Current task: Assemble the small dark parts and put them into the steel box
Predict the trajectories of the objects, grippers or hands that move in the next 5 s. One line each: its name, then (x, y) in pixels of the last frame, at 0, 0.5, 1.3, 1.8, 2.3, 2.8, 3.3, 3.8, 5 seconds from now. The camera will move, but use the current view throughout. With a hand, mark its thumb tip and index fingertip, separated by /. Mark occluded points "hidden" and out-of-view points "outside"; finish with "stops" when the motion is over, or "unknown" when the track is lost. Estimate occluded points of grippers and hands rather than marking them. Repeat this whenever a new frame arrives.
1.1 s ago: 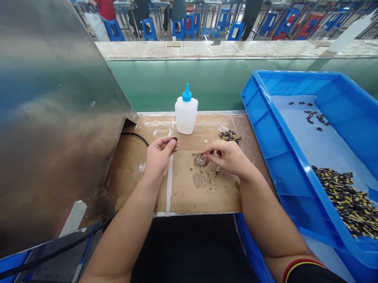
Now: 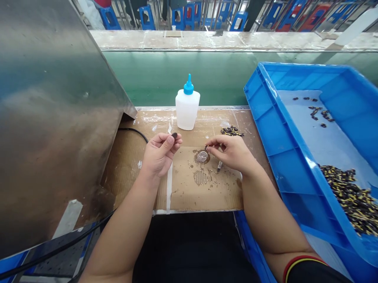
small dark oval shell piece: (174, 136) (178, 139) (188, 144) (188, 142) (187, 141) (187, 143) (190, 144) (190, 144) (194, 144)
small black and yellow part: (206, 148) (205, 142) (196, 147) (197, 146) (205, 143) (197, 146) stops
left hand: (176, 138)/(171, 140) (181, 139)/(176, 139) (191, 144)/(189, 141) (190, 143)/(187, 143) (190, 145)/(183, 144) (188, 146)/(183, 146) (191, 147)/(186, 146) (192, 148)/(186, 147) (194, 150)/(191, 147)
right hand: (209, 148)/(207, 148) (206, 141)/(207, 137) (199, 147)/(200, 146) (199, 148)/(200, 147) (206, 143)/(206, 140) (199, 151)/(198, 146) (197, 151)/(198, 148) (198, 150)/(197, 147) (201, 149)/(198, 150)

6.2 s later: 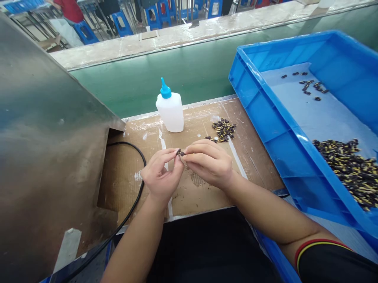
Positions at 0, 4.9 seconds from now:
right hand: (184, 159)/(183, 162) (208, 134)/(209, 130)

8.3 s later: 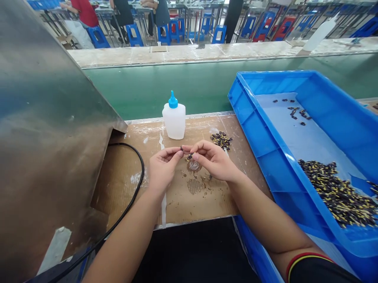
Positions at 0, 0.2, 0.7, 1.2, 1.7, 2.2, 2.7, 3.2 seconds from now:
small dark oval shell piece: (181, 149) (180, 149) (181, 151) (183, 153) (182, 154) (184, 155) (186, 156) (187, 152)
small black and yellow part: (189, 157) (190, 159) (198, 153) (193, 152) (188, 154) stops
right hand: (192, 156)/(192, 155) (192, 158)/(192, 157) (199, 151)/(200, 151) (196, 156)/(194, 151) (193, 159)/(189, 155) (193, 160)/(189, 156) (195, 159)/(190, 159) (194, 157)/(188, 155)

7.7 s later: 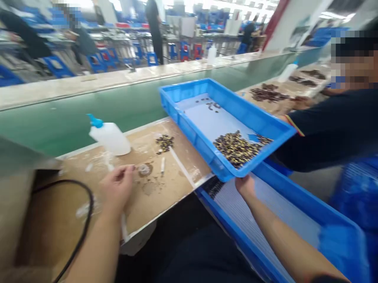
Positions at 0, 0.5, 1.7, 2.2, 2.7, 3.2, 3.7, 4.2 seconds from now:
small black and yellow part: hidden hidden (159, 145) (147, 143) (141, 154) (140, 168) stops
left hand: (130, 168)/(131, 167) (128, 192)/(134, 188) unknown
right hand: (229, 171)/(231, 183) (158, 153)/(160, 155) (158, 145)/(160, 142) (145, 145)/(149, 141) (138, 157)/(142, 155) (141, 167)/(141, 167) (141, 166)/(141, 167) (143, 165)/(143, 165)

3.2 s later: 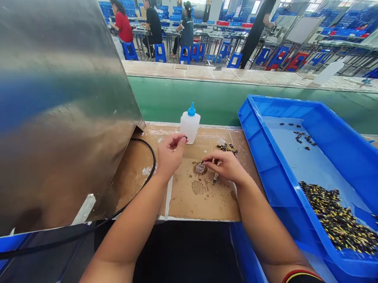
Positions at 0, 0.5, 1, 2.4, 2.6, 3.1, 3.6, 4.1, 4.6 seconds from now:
small dark oval shell piece: (185, 138) (181, 143) (182, 143) (183, 143) (184, 143) (192, 149) (197, 152) (194, 151) (193, 151)
left hand: (186, 139)/(184, 137) (181, 142)/(181, 141) (182, 143)/(182, 142) (183, 144)/(183, 143) (184, 144)/(184, 143) (193, 148)/(192, 147) (198, 154)/(196, 149) (195, 152)/(196, 146) (196, 151)/(192, 149)
right hand: (204, 162)/(203, 162) (205, 162)/(203, 163) (205, 162)/(205, 162) (205, 161)/(205, 162) (207, 159)/(207, 159) (210, 158)/(212, 159) (210, 160)/(211, 161) (205, 163)/(207, 163) (204, 164)/(205, 165)

